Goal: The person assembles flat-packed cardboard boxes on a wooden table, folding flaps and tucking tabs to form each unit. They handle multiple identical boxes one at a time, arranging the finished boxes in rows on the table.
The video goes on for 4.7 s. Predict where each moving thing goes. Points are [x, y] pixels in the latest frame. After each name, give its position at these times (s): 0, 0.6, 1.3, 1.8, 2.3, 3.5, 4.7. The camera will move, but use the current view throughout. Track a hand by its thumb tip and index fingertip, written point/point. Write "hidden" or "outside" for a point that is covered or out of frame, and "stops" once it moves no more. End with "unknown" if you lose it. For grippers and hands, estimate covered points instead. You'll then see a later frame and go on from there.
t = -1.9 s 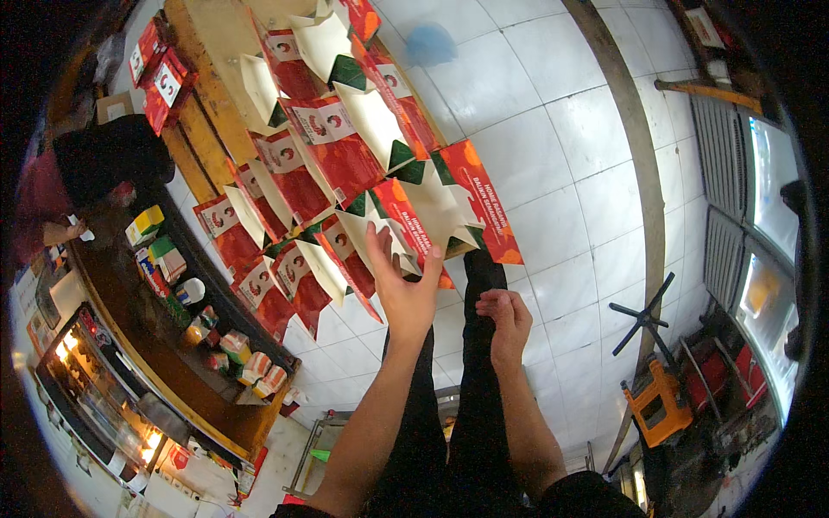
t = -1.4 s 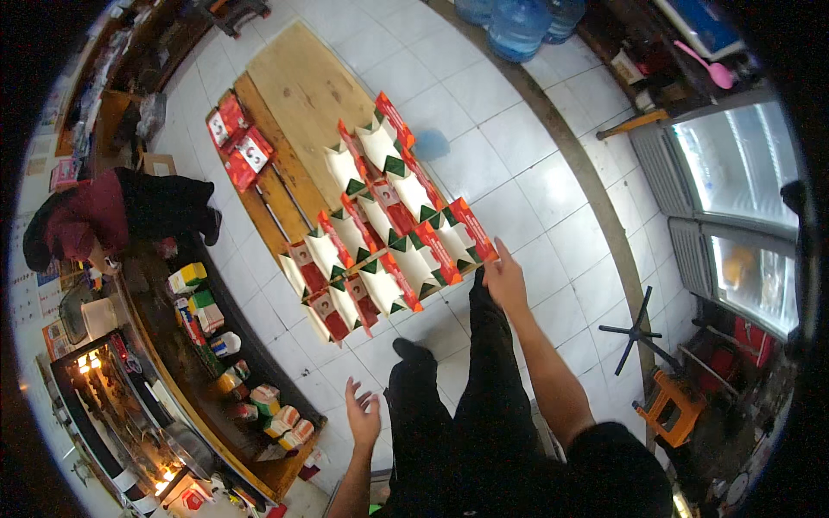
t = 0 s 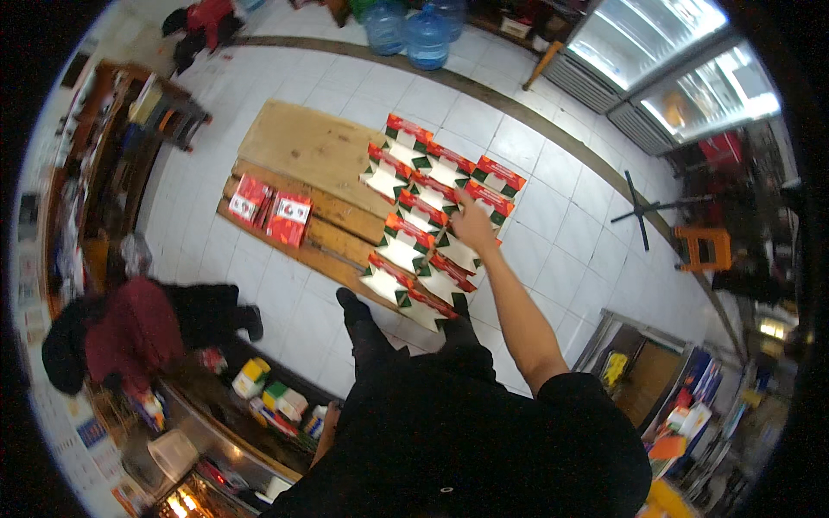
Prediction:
red and green cardboard food box: [425, 308] [425, 308] [406, 309] [429, 301] stops
red and green cardboard food box: [387, 278] [387, 278] [370, 257] [390, 271] stops
red and green cardboard food box: [290, 218] [290, 218] [290, 218] [290, 218] [290, 214] [302, 252] [364, 195]
left hand: [343, 401]/[338, 396] [249, 326]/[250, 324] [357, 264]/[354, 251] [367, 277]/[367, 270] [300, 232]/[281, 217] [294, 252]/[298, 232] [335, 220]/[323, 212]
right hand: [455, 217]/[458, 194] [442, 205]/[456, 191] [424, 331]/[427, 327] [445, 318]/[460, 307] [404, 341]/[411, 330] [317, 249]/[314, 251] [372, 187]/[378, 176]

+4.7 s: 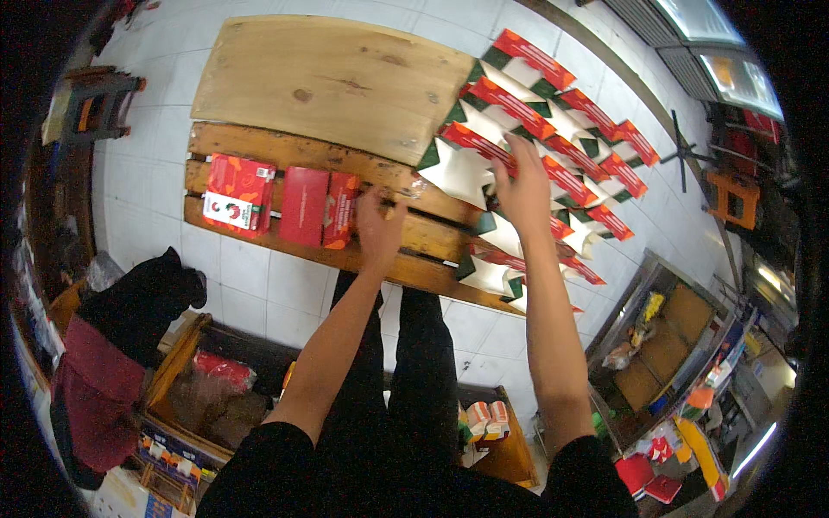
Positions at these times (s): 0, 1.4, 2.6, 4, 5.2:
red and green cardboard food box: [319, 207] [411, 269] [447, 212] stops
red and green cardboard food box: hidden [318, 208] [312, 199] [413, 471] [381, 428]
left hand: [403, 202]/[374, 188] [378, 271]/[368, 249] [320, 219]/[280, 184] [348, 471]/[406, 462] [319, 380]/[308, 325]
right hand: [498, 163]/[504, 143] [453, 275]/[458, 254] [540, 337]/[544, 327] [403, 418]/[395, 363] [560, 401]/[576, 349]

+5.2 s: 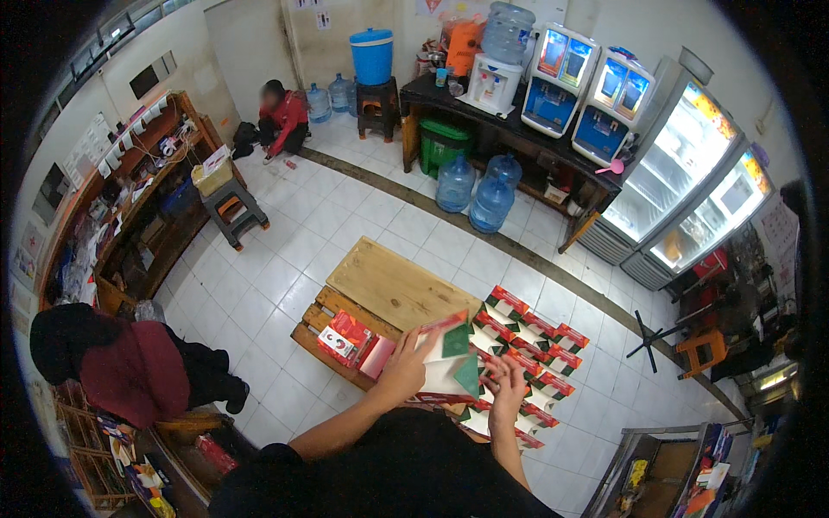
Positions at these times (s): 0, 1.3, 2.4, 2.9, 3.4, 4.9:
red and green cardboard food box: [444, 359] [417, 428] [441, 399] [445, 401] [455, 406] [455, 406]
red and green cardboard food box: [378, 357] [378, 357] [378, 357] [378, 357] [384, 364] [342, 341]
left hand: [419, 365]/[437, 329] [390, 415]/[402, 402] [423, 366]/[416, 370] [411, 365]/[404, 358] [386, 371]/[361, 349] [339, 358]/[338, 336]
right hand: [493, 368]/[497, 358] [455, 429]/[457, 421] [464, 398]/[462, 397] [464, 401]/[467, 391] [444, 426]/[450, 413] [349, 359]/[357, 353]

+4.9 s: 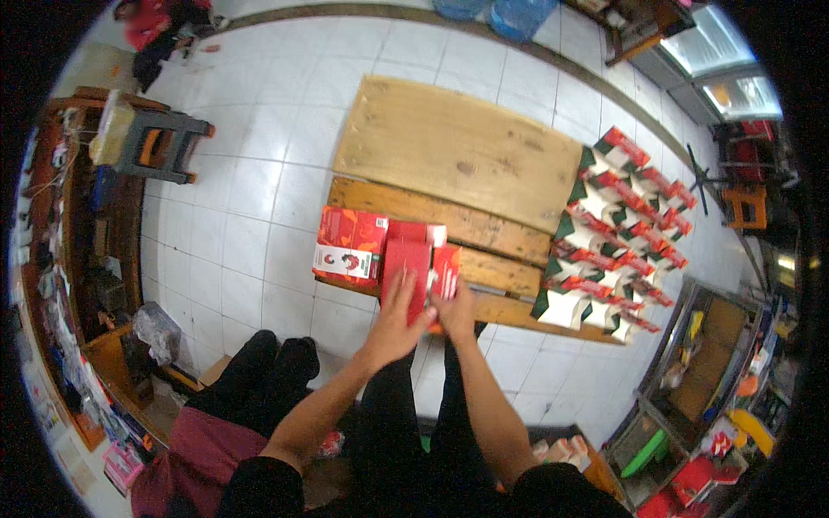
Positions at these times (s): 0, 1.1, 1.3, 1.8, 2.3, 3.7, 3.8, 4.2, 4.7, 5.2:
red and green cardboard food box: [421, 282] [529, 434] [568, 374] [562, 145] [550, 137] [550, 137] [550, 137] [550, 137] [572, 131] [582, 124]
red and green cardboard food box: hidden [411, 256] [411, 256] [411, 256] [411, 253] [498, 285] [502, 265] [529, 183] [537, 179] [553, 170]
left hand: [426, 312]/[407, 271] [446, 357]/[452, 328] [470, 301]/[463, 275] [437, 286]/[415, 263] [437, 270]/[402, 243] [435, 284]/[438, 284] [448, 275]/[451, 273] [519, 225]/[507, 222] [511, 130]/[511, 136] [516, 126]/[518, 142]
right hand: [431, 294]/[439, 278] [570, 374]/[573, 356] [602, 314]/[606, 290] [571, 148]/[570, 140] [562, 126]/[572, 95] [560, 270]/[548, 270] [563, 244]/[556, 247] [556, 162]/[555, 157] [563, 162]/[559, 157] [563, 156]/[560, 153]

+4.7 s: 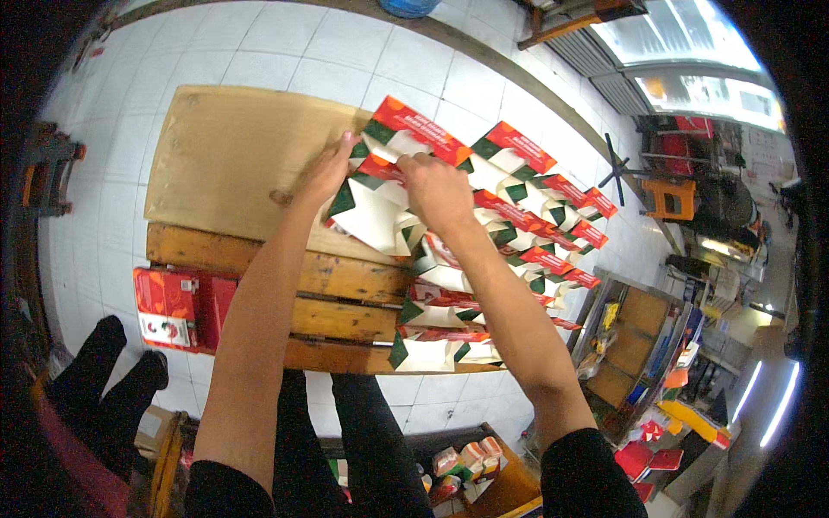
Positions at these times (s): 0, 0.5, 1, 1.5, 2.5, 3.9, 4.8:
red and green cardboard food box: [409, 141] [442, 123] [430, 125] [434, 125] [430, 134] [430, 134] hidden
red and green cardboard food box: [373, 207] [398, 190] [394, 196] [397, 193] [401, 200] [401, 200] hidden
red and green cardboard food box: [220, 311] [220, 311] [220, 311] [220, 311] [220, 311] [242, 332] [268, 436]
left hand: [348, 134]/[356, 140] [358, 127]/[369, 145] [387, 138]/[367, 112] [375, 136]/[382, 114] [251, 258]/[224, 236] [289, 343]/[252, 311] [255, 365]/[193, 331]
right hand: [415, 177]/[409, 171] [415, 168]/[413, 165] [417, 177]/[408, 171] [418, 172]/[419, 165] [348, 285]/[342, 261] [296, 323]/[298, 321] [351, 372]/[354, 373]

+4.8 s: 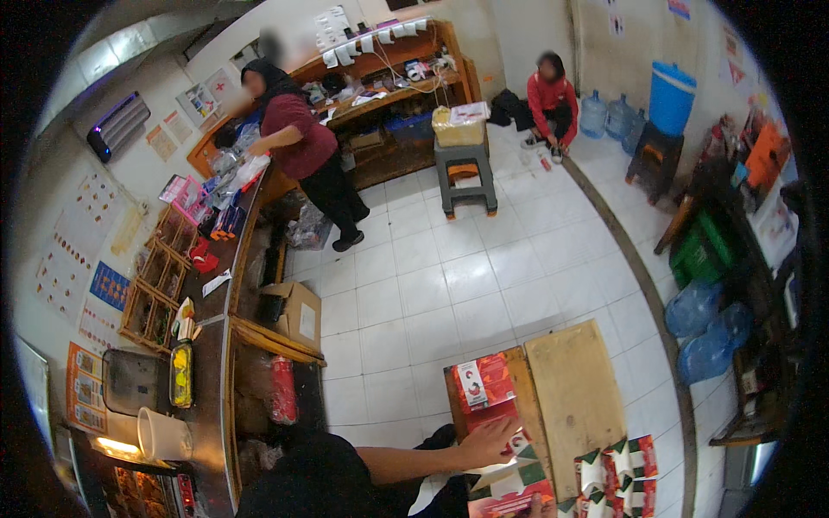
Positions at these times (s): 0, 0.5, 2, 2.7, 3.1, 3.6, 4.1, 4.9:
red and green cardboard food box: [509, 477] [476, 509] [460, 497] [462, 490] [458, 492] [484, 466] [511, 454] [494, 465]
left hand: [511, 454]/[523, 418] [489, 466]/[530, 450] [462, 470]/[483, 461] [446, 473]/[471, 452] [439, 468]/[470, 458] [456, 450]/[474, 417] [470, 453]/[481, 407] [474, 428]/[481, 382]
right hand: [538, 497]/[535, 498] outside/[545, 498] [489, 514]/[504, 501] [486, 505]/[502, 494] [484, 507]/[497, 496] [504, 498]/[528, 492] [487, 485]/[491, 481] [483, 503]/[507, 489]

